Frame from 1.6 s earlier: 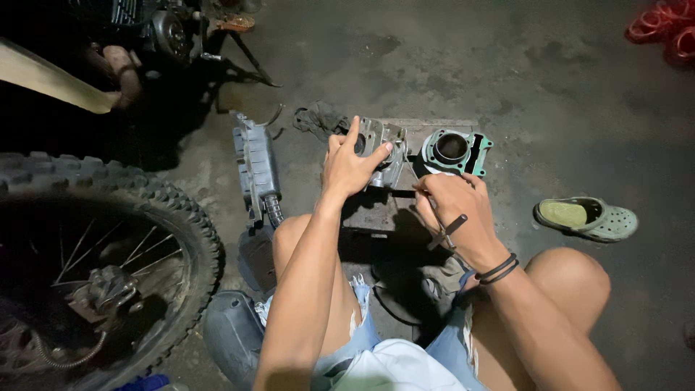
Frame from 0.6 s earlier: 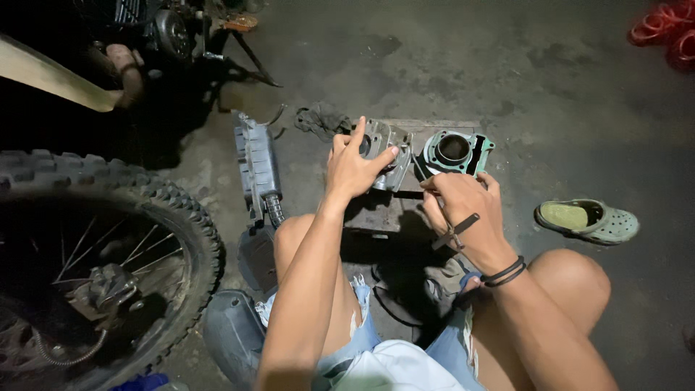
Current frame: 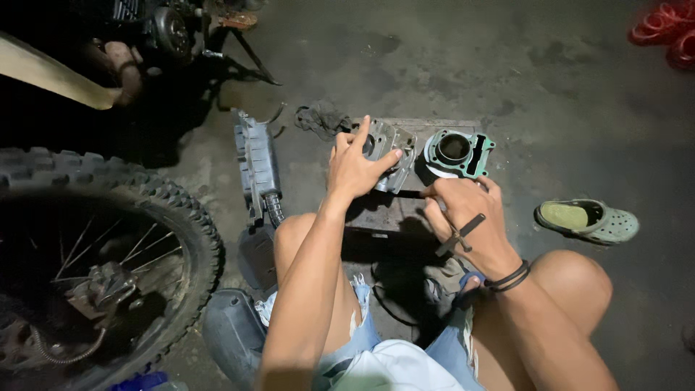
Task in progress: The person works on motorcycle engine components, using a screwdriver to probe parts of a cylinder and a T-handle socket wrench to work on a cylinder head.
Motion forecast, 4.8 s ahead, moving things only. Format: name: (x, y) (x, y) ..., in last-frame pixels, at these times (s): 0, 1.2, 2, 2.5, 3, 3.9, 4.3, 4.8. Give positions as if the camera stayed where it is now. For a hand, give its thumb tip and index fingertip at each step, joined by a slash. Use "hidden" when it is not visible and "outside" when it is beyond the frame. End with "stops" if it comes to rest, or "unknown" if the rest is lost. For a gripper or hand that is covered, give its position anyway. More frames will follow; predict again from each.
silver metal cylinder head: (388, 156) (396, 167) stops
T-handle socket wrench: (446, 214) (462, 229) (455, 233) stops
left hand: (400, 153)/(366, 119) (420, 179)/(403, 129) stops
right hand: (430, 199)/(426, 197) (449, 217)/(447, 213) (444, 220)/(441, 219) (443, 222)/(440, 220) stops

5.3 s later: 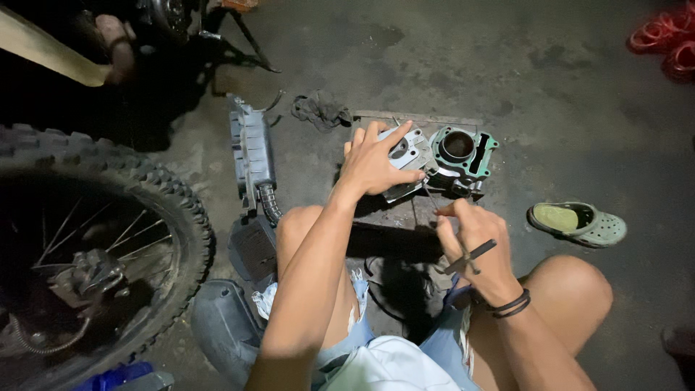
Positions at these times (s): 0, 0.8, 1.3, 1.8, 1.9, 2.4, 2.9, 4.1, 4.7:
T-handle socket wrench: (451, 229) (462, 225) stops

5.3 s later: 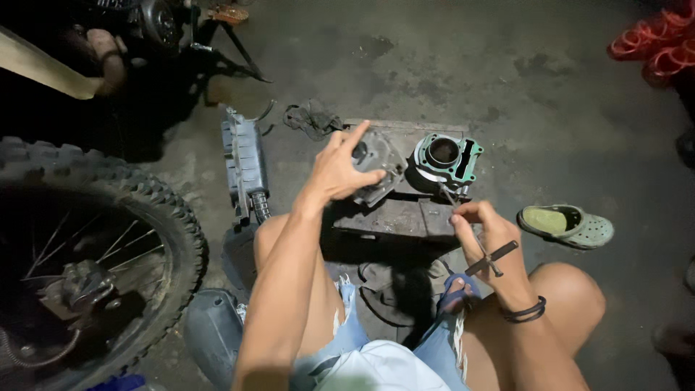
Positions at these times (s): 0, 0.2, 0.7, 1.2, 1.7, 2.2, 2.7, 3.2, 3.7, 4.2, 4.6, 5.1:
silver metal cylinder head: (376, 167) (361, 170) (364, 171) (365, 174) (372, 178) (356, 182) (357, 181) (368, 179) (362, 175) stops
T-handle socket wrench: (471, 227) (466, 226) (443, 234) (440, 233) (440, 234) (450, 227) (447, 227) (452, 210) (424, 175) (406, 169) (400, 163) (412, 170)
left hand: (383, 181)/(366, 127) (366, 182)/(350, 124) (366, 183)/(354, 128) (369, 195)/(354, 135) (374, 203)/(363, 144) (354, 213)/(341, 152) (360, 216)/(335, 145) (362, 206)/(353, 143) (352, 197)/(353, 139) (353, 202)/(358, 143) stops
right hand: (456, 219)/(456, 213) (451, 218)/(452, 210) (426, 227)/(427, 217) (426, 226)/(423, 218) (425, 226)/(424, 218) (436, 218)/(436, 206) (429, 221)/(432, 209) (426, 197)/(432, 192) (401, 154)/(410, 175) (395, 145)/(411, 172) (385, 143)/(404, 164) (392, 150)/(400, 174)

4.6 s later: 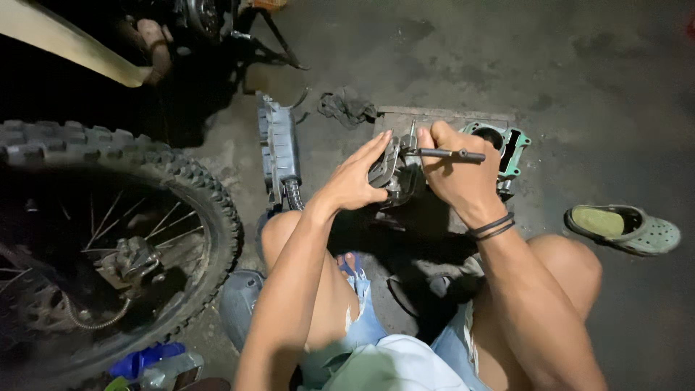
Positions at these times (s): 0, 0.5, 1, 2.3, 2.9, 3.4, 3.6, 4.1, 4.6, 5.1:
T-handle socket wrench: (437, 154) (450, 162) (442, 168) (445, 166) (445, 169) (443, 175) (445, 172) (444, 176) (444, 179) (441, 182)
right hand: (421, 133)/(441, 155) (429, 140)/(436, 166) (427, 147)/(440, 170) (427, 147)/(437, 169) (433, 150)/(441, 173) (426, 155)/(436, 175) (430, 151)/(439, 176) (427, 153)/(433, 177) (426, 158)/(434, 178) (421, 163)/(434, 184)

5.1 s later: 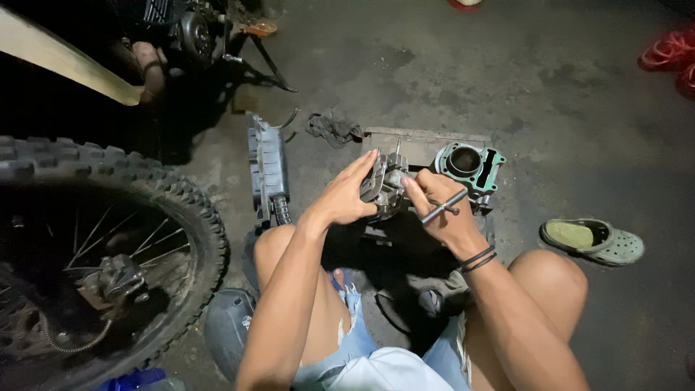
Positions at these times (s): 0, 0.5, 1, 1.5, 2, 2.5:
T-handle socket wrench: (427, 197) (430, 194) (434, 194) (455, 192) (444, 201) (439, 199)
left hand: (373, 210)/(377, 152) (374, 210)/(377, 152) (387, 223)/(380, 153) (385, 221)/(377, 153) stops
right hand: (408, 179)/(420, 199) (412, 175)/(421, 195) (416, 177)/(426, 196) (442, 171)/(449, 189) (428, 178)/(436, 197) (422, 178)/(431, 197)

